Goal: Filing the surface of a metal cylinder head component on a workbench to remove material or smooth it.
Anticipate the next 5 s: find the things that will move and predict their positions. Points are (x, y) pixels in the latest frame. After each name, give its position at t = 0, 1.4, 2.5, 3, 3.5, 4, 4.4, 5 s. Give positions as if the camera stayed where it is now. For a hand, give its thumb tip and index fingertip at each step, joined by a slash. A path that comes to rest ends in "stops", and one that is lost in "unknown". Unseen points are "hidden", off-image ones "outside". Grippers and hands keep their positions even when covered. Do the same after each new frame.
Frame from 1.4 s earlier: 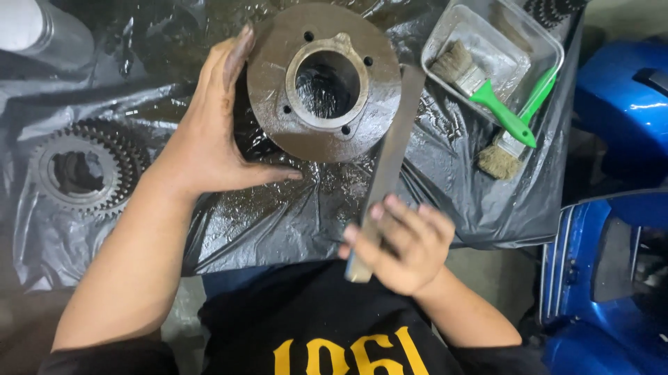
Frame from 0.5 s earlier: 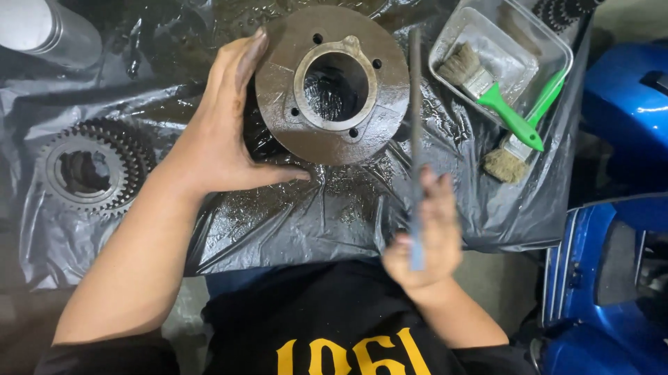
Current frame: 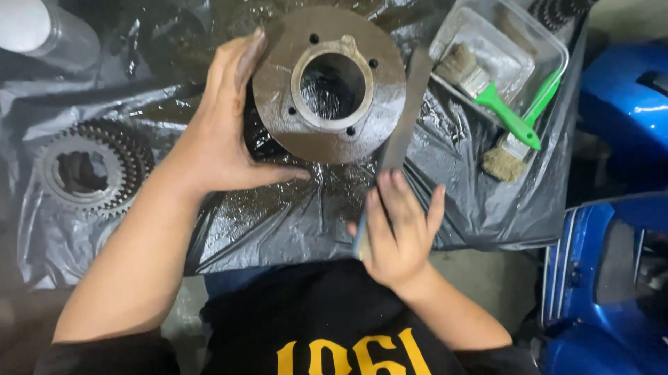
flat metal file: (394, 153) (397, 161) (402, 143) (410, 107) (402, 149) (406, 123) (414, 97) (401, 141)
left hand: (307, 177)/(256, 35) (307, 175)/(258, 34) (310, 170)/(253, 30) (311, 167)/(246, 33) (309, 166)/(242, 35) stops
right hand: (352, 220)/(375, 186) (358, 238)/(387, 213) (369, 220)/(399, 196) (378, 192)/(406, 168) (368, 229)/(402, 211) (374, 206)/(405, 176) (394, 191)/(405, 160) (361, 229)/(389, 193)

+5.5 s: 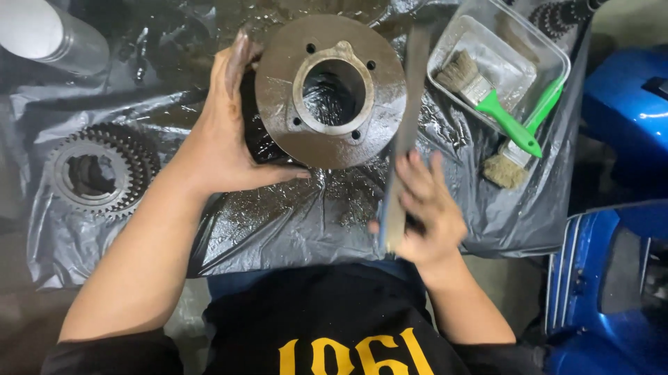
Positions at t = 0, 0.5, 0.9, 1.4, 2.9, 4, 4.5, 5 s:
flat metal file: (405, 139) (398, 168) (404, 133) (414, 142) (399, 157) (402, 148) (405, 106) (406, 116)
right hand: (364, 236)/(403, 203) (353, 237)/(389, 197) (360, 230)/(403, 190) (380, 229)/(412, 186) (361, 234)/(387, 198) (374, 228)/(396, 192) (384, 191)/(403, 151) (381, 199)/(401, 159)

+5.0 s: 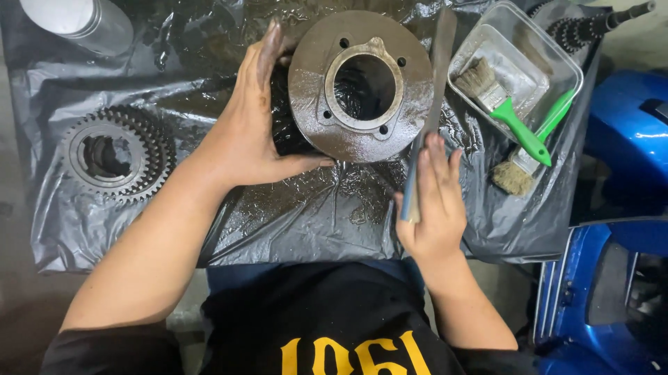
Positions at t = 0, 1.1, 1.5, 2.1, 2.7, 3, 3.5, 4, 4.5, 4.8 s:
flat metal file: (430, 116) (427, 131) (422, 158) (422, 158) (429, 139) (433, 124) (451, 142) (435, 125) stops
right hand: (399, 196)/(422, 158) (390, 208)/(411, 175) (388, 234)/(413, 201) (391, 230)/(413, 199) (400, 220)/(424, 189) (405, 201)/(425, 173) (447, 218)/(463, 194) (420, 201)/(444, 151) (405, 207)/(433, 150) (401, 202)/(432, 148)

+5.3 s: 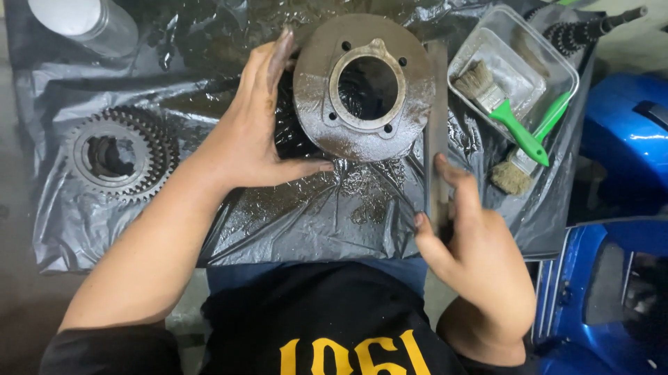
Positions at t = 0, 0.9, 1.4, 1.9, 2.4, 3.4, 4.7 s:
flat metal file: (437, 141) (437, 103) (492, 96) (468, 99) (450, 101) (382, 125) (353, 132)
left hand: (332, 167)/(284, 36) (332, 169)/(287, 34) (298, 137)/(275, 34) (299, 133)/(280, 32) (301, 130)/(275, 30) (279, 94)/(269, 17) (213, 73)/outside
right hand: (417, 216)/(437, 159) (425, 190)/(442, 137) (512, 165)/(493, 132) (495, 165)/(469, 136) (478, 175)/(453, 153) (432, 187)/(433, 160) (417, 182)/(411, 158)

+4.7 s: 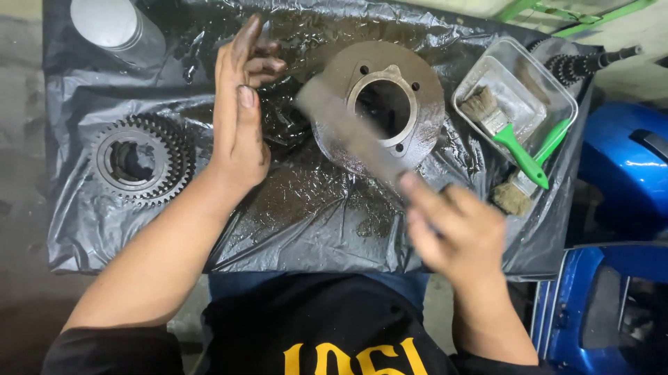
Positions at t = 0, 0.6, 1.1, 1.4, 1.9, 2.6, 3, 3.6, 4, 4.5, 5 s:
flat metal file: (363, 148) (401, 128) (405, 136) (375, 139) (413, 119) (365, 143) (376, 140) (347, 150) (377, 129) (376, 121) (413, 107)
left hand: (243, 90)/(252, 22) (261, 87)/(264, 28) (271, 80)/(278, 36) (266, 76)/(276, 35) (256, 76)/(270, 34) (251, 74)/(267, 30) (253, 75)/(269, 31) (256, 76)/(271, 35) (252, 75)/(268, 33) (246, 75)/(263, 31) (246, 74)/(264, 30)
right hand: (422, 199)/(417, 176) (430, 197)/(430, 169) (439, 189)/(438, 161) (435, 194)/(429, 170) (439, 195)/(436, 170) (423, 202)/(420, 174) (429, 202)/(426, 175) (413, 210)/(409, 185) (430, 191)/(426, 161) (427, 186)/(427, 152) (438, 192)/(436, 159)

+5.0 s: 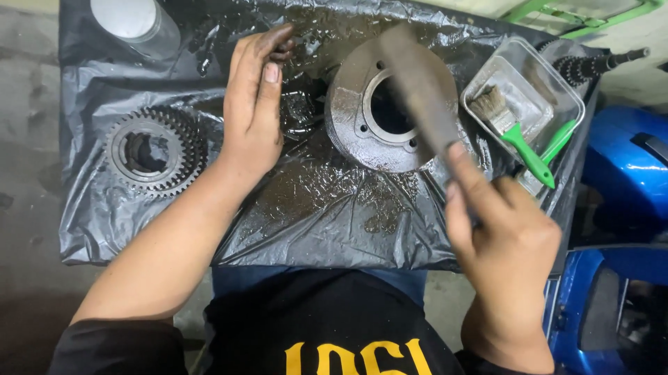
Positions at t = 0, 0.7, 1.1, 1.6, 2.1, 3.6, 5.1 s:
flat metal file: (429, 105) (427, 120) (390, 118) (446, 113) (387, 138) (426, 120) (458, 109)
right hand: (452, 189)/(450, 157) (459, 191)/(462, 157) (428, 193)/(429, 162) (463, 192)/(471, 161) (435, 208)/(435, 178) (459, 194)/(462, 163) (468, 194)/(472, 166)

